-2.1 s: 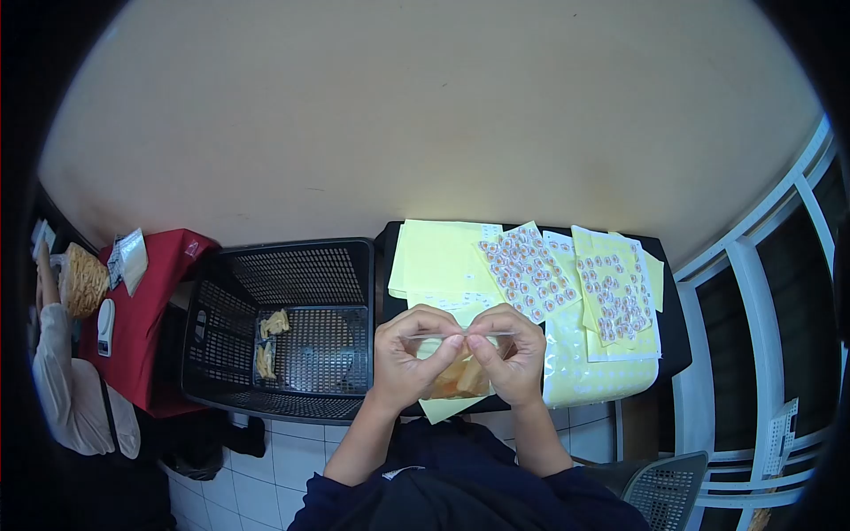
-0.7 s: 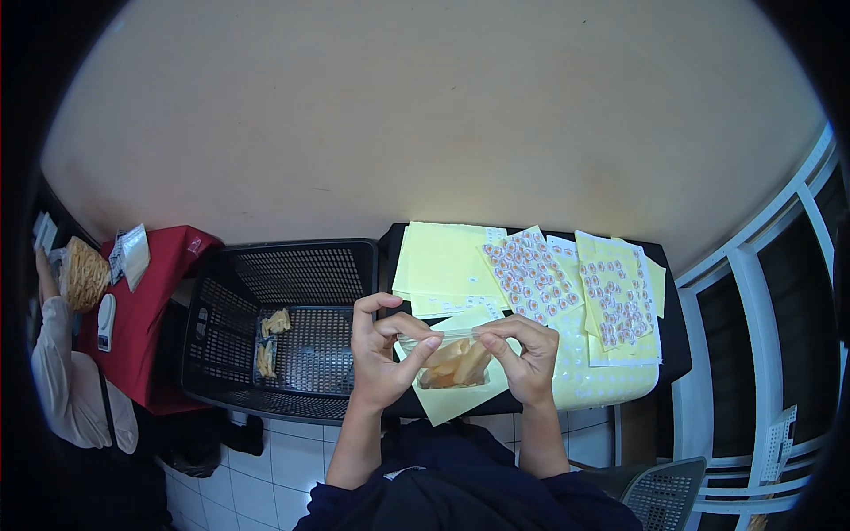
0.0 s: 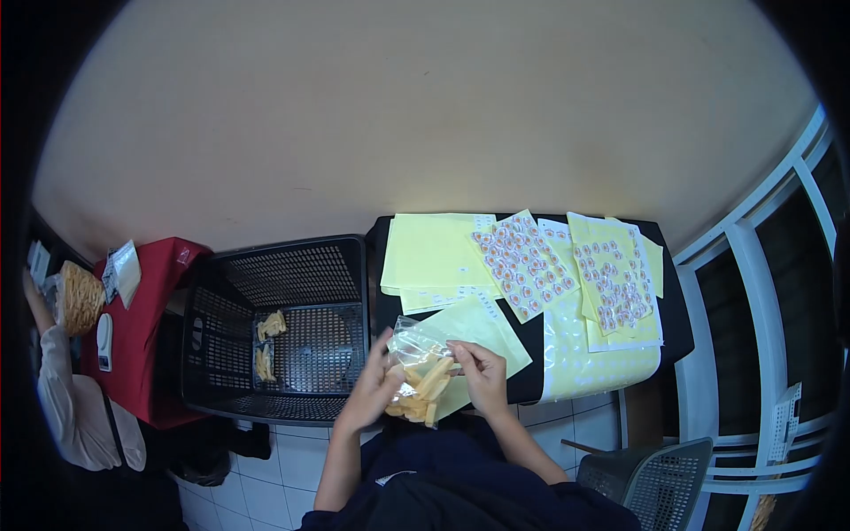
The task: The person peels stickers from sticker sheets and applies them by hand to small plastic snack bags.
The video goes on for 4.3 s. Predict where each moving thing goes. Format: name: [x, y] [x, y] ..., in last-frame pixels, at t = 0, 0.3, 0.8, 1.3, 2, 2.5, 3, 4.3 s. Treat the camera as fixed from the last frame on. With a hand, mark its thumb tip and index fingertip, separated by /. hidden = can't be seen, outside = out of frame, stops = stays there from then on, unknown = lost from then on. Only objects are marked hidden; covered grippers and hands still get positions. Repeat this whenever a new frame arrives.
small clear snack bag: [420, 373] [425, 357] [437, 351] [435, 352] [434, 354] [434, 355] [437, 355] [456, 322]
left hand: [403, 368]/[394, 333] [410, 347]/[426, 338] [417, 337]/[438, 334] [417, 339]/[438, 336] [417, 341]/[437, 339] [415, 341]/[435, 338] [423, 344]/[438, 338] [456, 356]/[435, 324]
right hand: [459, 347]/[448, 342] [490, 330]/[502, 313] [488, 326]/[501, 310] [493, 321]/[499, 315] [491, 322]/[498, 319] [487, 326]/[498, 323] [492, 322]/[495, 322] [435, 340]/[441, 339]

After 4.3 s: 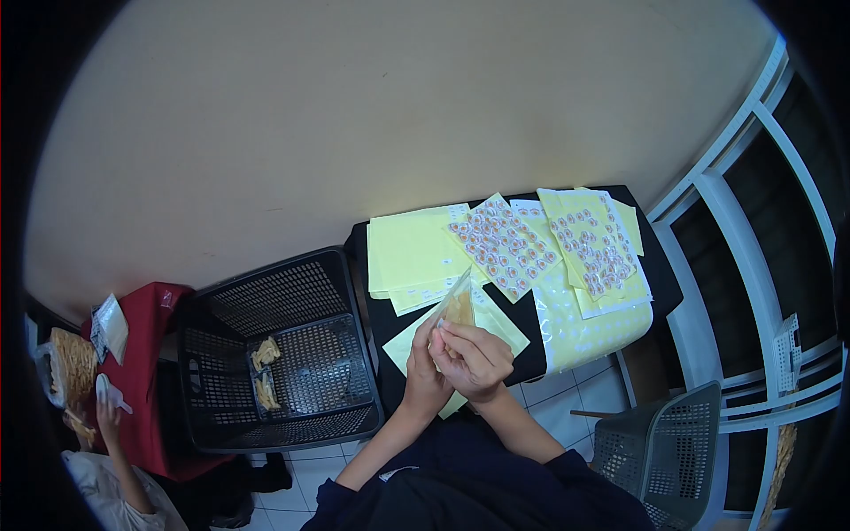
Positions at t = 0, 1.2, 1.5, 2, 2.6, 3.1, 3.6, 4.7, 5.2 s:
small clear snack bag: [454, 312] [494, 326] [481, 336] [460, 330] [459, 331] [459, 331] [458, 330] [462, 340] [462, 339]
round logo sticker: hidden hidden hidden hidden hidden [500, 241] [510, 225] [464, 329] [464, 340]
left hand: [459, 345]/[434, 317] [502, 360]/[475, 317] [484, 347]/[459, 311] [450, 336]/[442, 313] [450, 335]/[443, 314] [450, 335]/[447, 314] [447, 330]/[446, 315] [458, 336]/[452, 317] [464, 340]/[451, 318]
right hand: [438, 332]/[444, 331] [466, 353]/[474, 333] [489, 326]/[490, 314] [500, 237]/[500, 232] [499, 239]/[501, 237] [502, 245]/[505, 243] [507, 227]/[509, 228] [468, 336]/[471, 326] [468, 331]/[493, 291]

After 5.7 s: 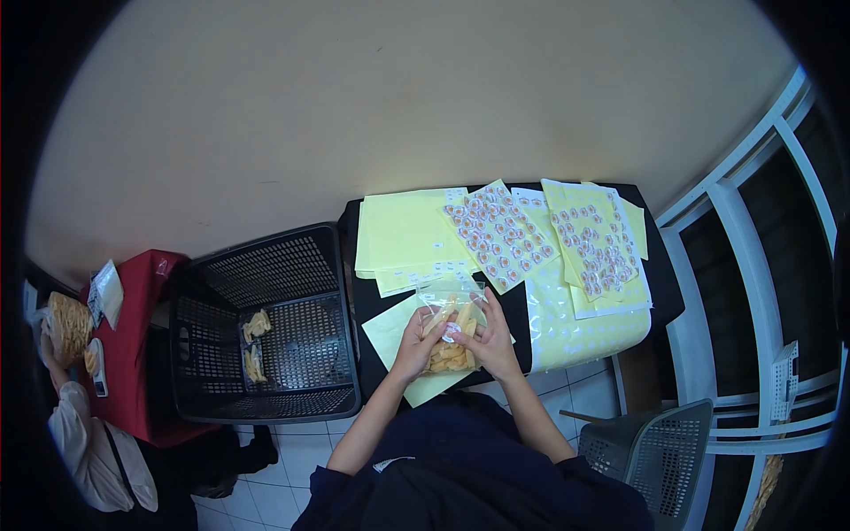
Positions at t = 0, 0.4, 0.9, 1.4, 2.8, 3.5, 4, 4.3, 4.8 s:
small clear snack bag: [450, 331] [470, 336] [581, 366] [641, 461] hidden hidden hidden hidden hidden
small clear snack bag: [256, 324] [256, 324] [256, 324] [256, 324] [256, 324] [250, 325] [271, 319] [338, 354] [419, 348]
round logo sticker: [452, 332] [470, 344] [584, 367] hidden hidden hidden hidden hidden hidden
left hand: [444, 323]/[442, 310] [469, 333]/[464, 316] [537, 362]/[535, 327] [522, 349]/[527, 339] [250, 346]/[255, 348] [247, 330]/[246, 336] [261, 318]/[260, 310] [325, 336]/[317, 316] [406, 320]/[384, 296]
right hand: [455, 335]/[486, 289] [475, 331]/[506, 296] [597, 365]/[600, 357] [647, 460]/[642, 462] [328, 356]/[326, 341] [313, 350]/[310, 337] [295, 324]/[300, 293] [351, 309]/[350, 307] [419, 319]/[419, 310]

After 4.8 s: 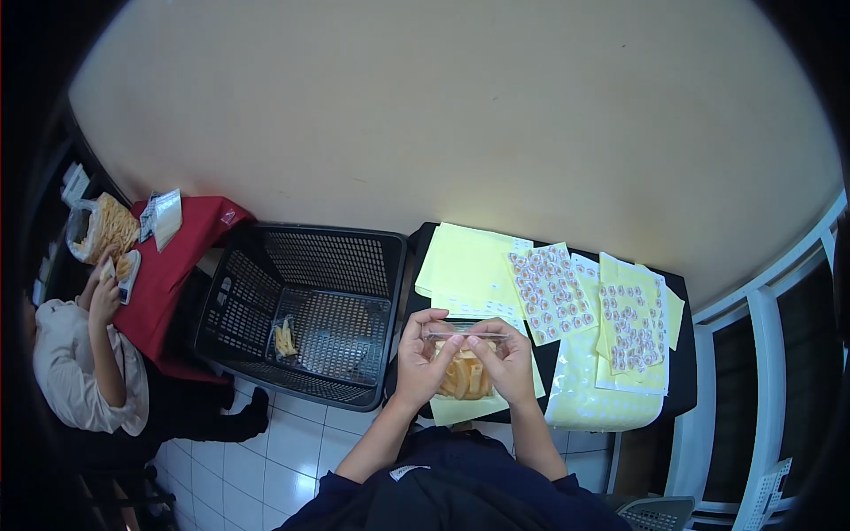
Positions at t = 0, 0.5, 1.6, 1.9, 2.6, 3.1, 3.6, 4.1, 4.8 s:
small clear snack bag: [464, 365] [449, 363] [415, 353] [416, 356] [420, 352] [409, 341] [398, 342] [436, 348] [459, 356]
left hand: [460, 338]/[448, 313] [448, 336]/[437, 298] [417, 327]/[402, 291] [416, 329]/[401, 293] [396, 324]/[376, 292] [398, 334]/[384, 308] [407, 336]/[390, 295] [444, 349]/[436, 306] [448, 347]/[463, 348]
right hand: [471, 342]/[472, 334] [458, 338]/[461, 332] [430, 327]/[434, 323] [441, 329]/[442, 322] [460, 328]/[460, 323] [426, 336]/[431, 325] [418, 332]/[422, 329] [456, 345]/[459, 342] [543, 340]/[548, 333]

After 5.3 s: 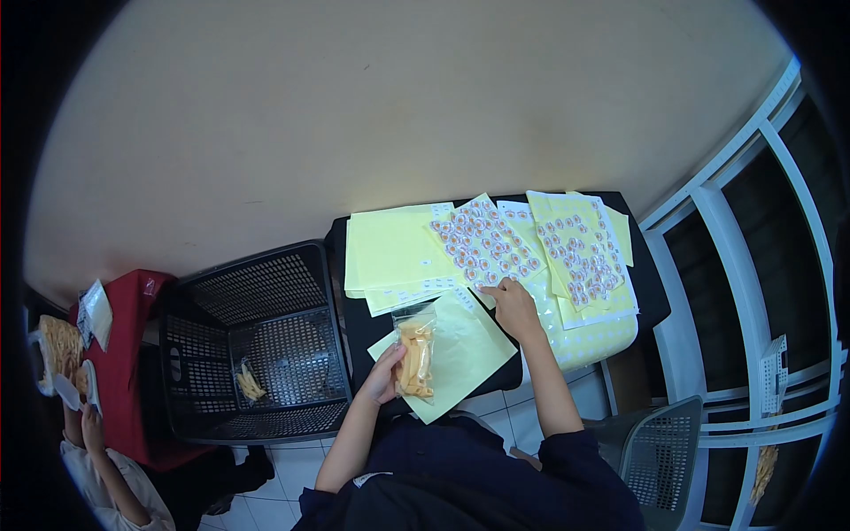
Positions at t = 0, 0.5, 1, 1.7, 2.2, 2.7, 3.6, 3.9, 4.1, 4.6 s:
small clear snack bag: [416, 352] [416, 353] [415, 353] [416, 353] [417, 353] [443, 300] [491, 276] [474, 296] [452, 305] [411, 324]
round logo sticker: hidden hidden hidden hidden hidden [493, 293] [535, 316] [528, 299] [483, 305] [416, 324]
left hand: [402, 345]/[417, 337] [404, 346]/[417, 337] [404, 346]/[417, 336] [403, 346]/[416, 335] [405, 348]/[415, 335] [432, 284]/[465, 281] [484, 262]/[498, 266] [471, 287]/[461, 273] [440, 297]/[432, 288] [400, 307]/[402, 299]
right hand: [502, 300]/[485, 289] [505, 302]/[491, 287] [503, 299]/[484, 291] [507, 295]/[492, 279] [503, 298]/[484, 293] [499, 305]/[498, 284] [523, 311]/[525, 310] [530, 312]/[535, 304] [494, 305]/[499, 289] [423, 319]/[403, 292]

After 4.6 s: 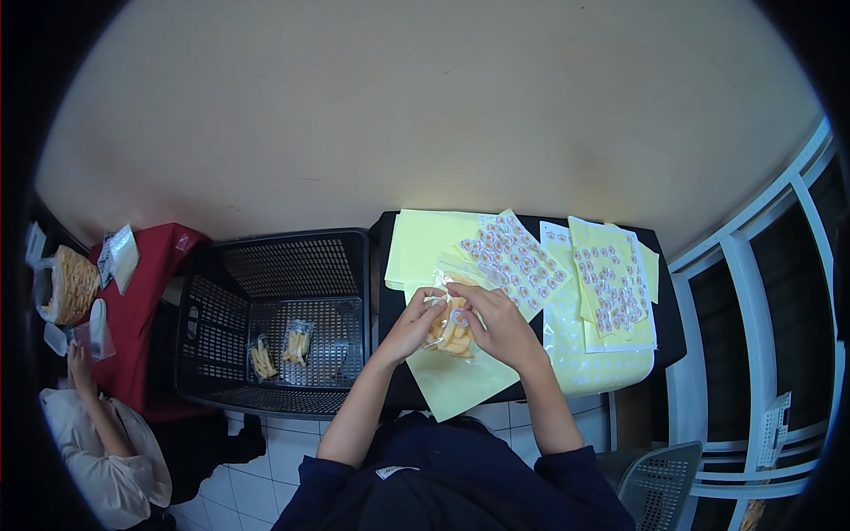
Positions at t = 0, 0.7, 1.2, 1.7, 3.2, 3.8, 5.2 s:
small clear snack bag: [452, 319] [452, 307] [458, 304] [448, 319] [428, 337] [431, 338] [447, 335]
left hand: [443, 301]/[444, 295] [457, 318]/[444, 290] [455, 313]/[449, 288] [442, 328]/[438, 306] [421, 339]/[429, 325] [422, 338]/[429, 326] [451, 346]/[439, 322]
right hand: [466, 314]/[453, 285] [465, 309]/[466, 273] [461, 313]/[510, 266] [446, 332]/[490, 284] [494, 337]/[508, 330] [494, 334]/[501, 331] [450, 374]/[462, 339]

